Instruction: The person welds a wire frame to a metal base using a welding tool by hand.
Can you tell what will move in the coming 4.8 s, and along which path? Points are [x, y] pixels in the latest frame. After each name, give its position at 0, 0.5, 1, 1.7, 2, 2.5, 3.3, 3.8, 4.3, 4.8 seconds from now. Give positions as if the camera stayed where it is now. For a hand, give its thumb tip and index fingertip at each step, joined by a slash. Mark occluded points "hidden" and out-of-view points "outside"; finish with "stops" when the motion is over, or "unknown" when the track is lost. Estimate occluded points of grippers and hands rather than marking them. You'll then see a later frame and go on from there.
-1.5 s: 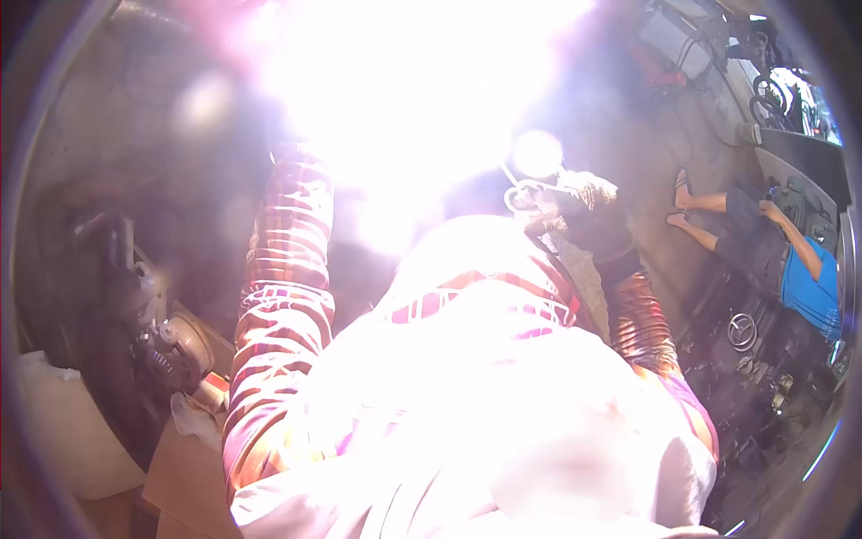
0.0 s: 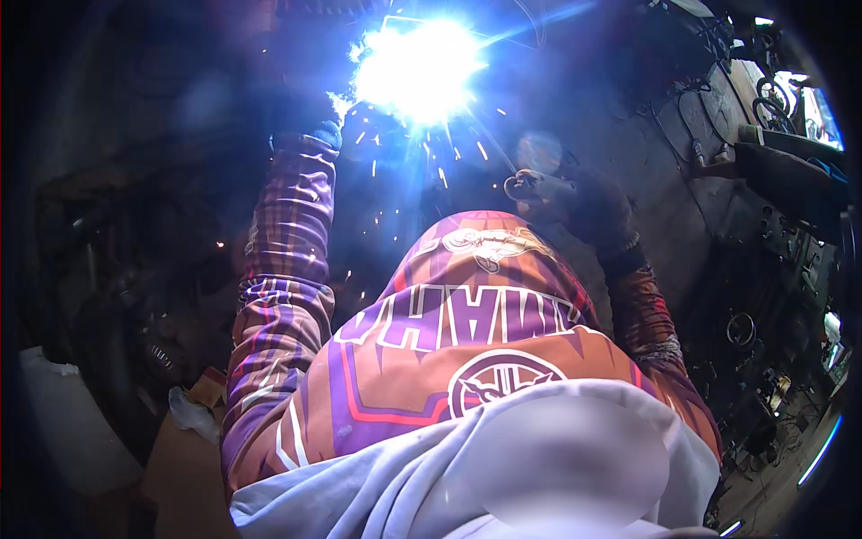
welding electrode holder with rod: [541, 187] [549, 191] [553, 187] [554, 178] [559, 181] [629, 195] [686, 150] [739, 124] [758, 94] hidden
bent wire frame: hidden [471, 30] [474, 29] [495, 26] [504, 24] [493, 36] [436, 3] [384, 11] [379, 14] outside
left hand: [381, 47]/[372, 42] [403, 43]/[396, 36] [404, 36]/[395, 32] [387, 47]/[375, 39] [386, 48]/[374, 39] [395, 38]/[380, 27] outside outside outside outside
right hand: [555, 204]/[556, 163] [559, 205]/[568, 165] [555, 205]/[569, 159] [566, 191]/[570, 162] [570, 189]/[576, 157] [620, 192]/[617, 171] [658, 165]/[666, 150] [710, 132]/[716, 126] [732, 92]/[731, 87] unknown

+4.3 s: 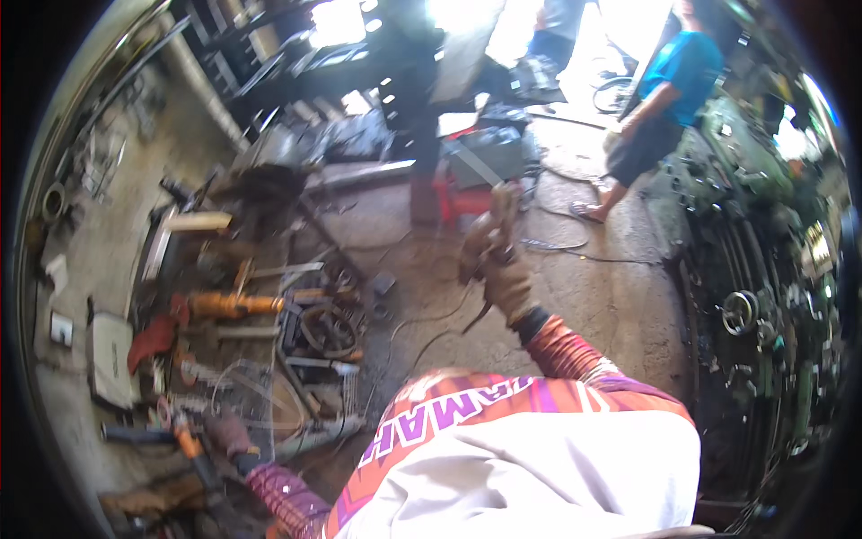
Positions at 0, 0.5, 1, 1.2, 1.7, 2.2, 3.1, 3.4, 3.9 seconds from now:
welding electrode holder with rod: [502, 220] [384, 130] [320, 115] [301, 127] [304, 157] stops
right hand: [487, 249]/[486, 239] [384, 153]/[388, 143] [305, 135]/[332, 118] [299, 155]/[321, 138] [323, 193]/[348, 162] [469, 319]/[475, 308] [450, 328]/[461, 325] [468, 336]/[477, 335] [455, 325]/[460, 324]

